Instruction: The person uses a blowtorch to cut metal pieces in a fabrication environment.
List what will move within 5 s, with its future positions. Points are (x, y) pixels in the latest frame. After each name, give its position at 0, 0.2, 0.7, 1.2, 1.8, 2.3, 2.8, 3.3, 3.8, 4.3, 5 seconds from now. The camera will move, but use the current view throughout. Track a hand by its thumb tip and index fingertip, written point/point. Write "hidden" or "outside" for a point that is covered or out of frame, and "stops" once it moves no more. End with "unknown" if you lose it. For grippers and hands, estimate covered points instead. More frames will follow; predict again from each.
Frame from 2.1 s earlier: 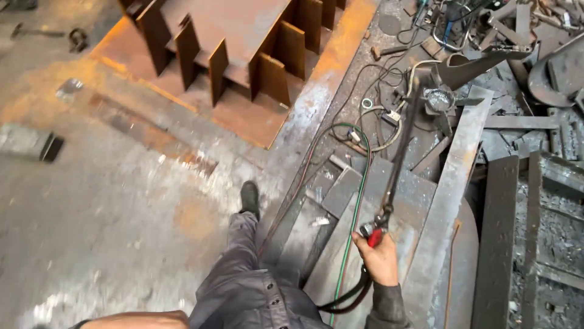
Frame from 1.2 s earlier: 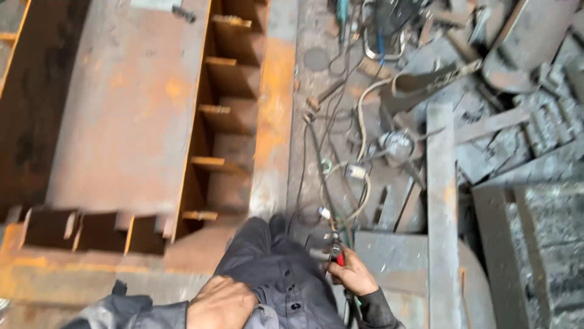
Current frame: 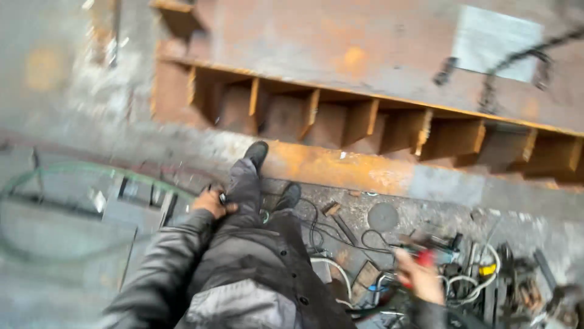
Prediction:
cutting torch with red handle: (415, 251) (329, 233) (325, 219) (259, 155) (254, 148) (258, 148) (263, 153) (261, 152) stops
small red lighter: hidden (216, 227) (224, 279) (267, 181) (267, 180) (269, 184) (246, 160) (220, 134) (217, 131) hidden hidden
green and red gas hoses: (128, 175) (138, 172) (166, 213) stops
left hand: (236, 205)/(224, 200) (225, 235)/(218, 232) (230, 287)/(225, 276) (271, 184)/(268, 178) (273, 182)/(271, 176) (273, 182)/(272, 180) (254, 161)/(253, 156) (216, 129)/(219, 124) (211, 127)/(220, 124) (212, 118)/(220, 124) (218, 118)/(225, 124)
right hand: (397, 254)/(396, 253) (330, 247)/(323, 237) (342, 248)/(340, 242) (271, 172)/(272, 161) (256, 165)/(260, 160) (260, 166)/(265, 163) (266, 168)/(270, 167) stops

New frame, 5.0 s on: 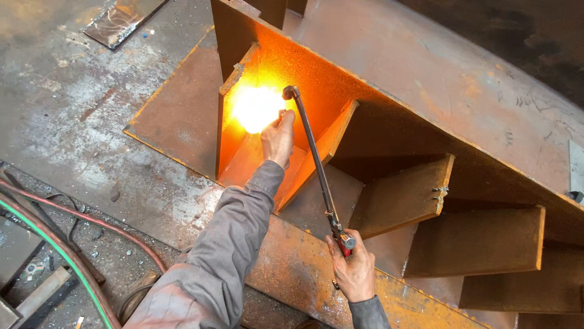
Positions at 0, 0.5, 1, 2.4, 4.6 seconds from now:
cutting torch with red handle: (328, 203) (330, 179) (333, 186) (336, 184) (319, 193)
small red lighter: hidden (321, 200) (326, 264) (326, 259) hidden
left hand: (291, 114)/(291, 131) (340, 198)/(331, 194) (337, 264)/(332, 268) (339, 266)/(334, 267) outside
right hand: (329, 238)/(339, 238) (330, 224)/(341, 223) (331, 218)/(344, 224) (330, 214)/(343, 220) (329, 234)/(340, 213)

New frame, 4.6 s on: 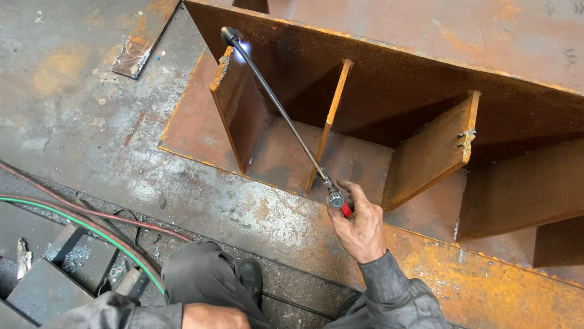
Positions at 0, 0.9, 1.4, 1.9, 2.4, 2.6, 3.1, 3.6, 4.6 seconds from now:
cutting torch with red handle: (315, 164) (303, 175) (293, 167) (306, 166) (315, 140) (299, 152) (304, 167) (301, 171) (300, 172)
left hand: outside outside (326, 225)/(311, 192) (332, 218)/(326, 192) (333, 186)/(322, 159) (322, 191)/(312, 168) (325, 214)/(313, 186) (322, 215)/(309, 188) (322, 216)/(308, 189)
right hand: (332, 203)/(341, 181) (322, 209)/(329, 196) (329, 221)/(330, 209) (338, 224)/(344, 205) (351, 233)/(360, 219) (352, 241)/(359, 223) (363, 263)/(369, 241) stops

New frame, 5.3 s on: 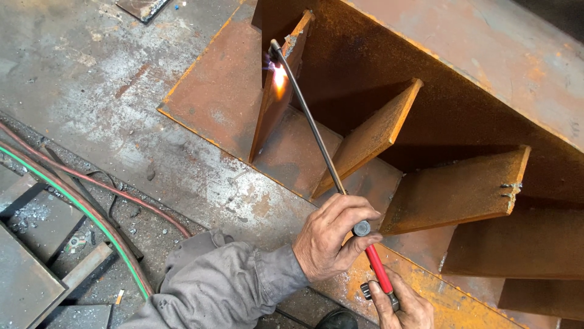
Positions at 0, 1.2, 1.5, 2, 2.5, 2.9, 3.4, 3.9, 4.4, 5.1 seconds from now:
cutting torch with red handle: (337, 181) (340, 183) (339, 181) (339, 181) (340, 181) (342, 183) (341, 183) (343, 178) (353, 180) (348, 181)
left hand: (380, 244)/(373, 213) (379, 243)/(375, 212) (379, 242)/(375, 212) (378, 241)/(375, 212) (381, 241)/(379, 207) (381, 244)/(380, 210) (383, 244)/(380, 207) (381, 242)/(368, 191) (363, 234)/(366, 223) (357, 231)/(367, 219)

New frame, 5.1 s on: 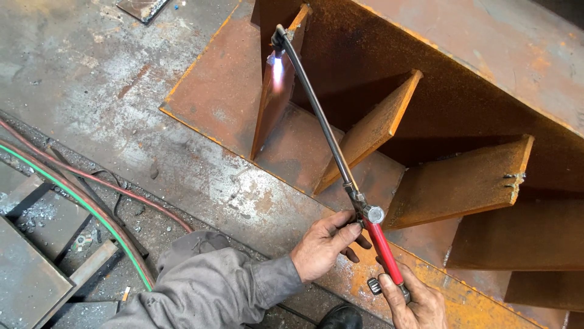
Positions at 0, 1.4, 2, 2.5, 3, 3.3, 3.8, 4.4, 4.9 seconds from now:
left hand: (357, 227)/(367, 215) (375, 232)/(379, 202) (376, 231)/(375, 206) stops

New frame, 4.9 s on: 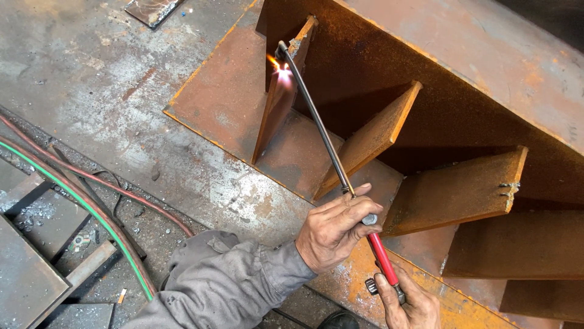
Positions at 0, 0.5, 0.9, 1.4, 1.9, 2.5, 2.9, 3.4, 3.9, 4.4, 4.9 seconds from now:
right hand: (378, 279)/(385, 259) (378, 279)/(385, 259) (378, 279)/(384, 260) (379, 280)/(386, 261) (379, 279)/(386, 260) (380, 279)/(388, 259) (381, 278)/(390, 257) (384, 277)/(393, 258) (384, 276)/(393, 259) (386, 275)/(397, 256) (387, 274)/(398, 257)

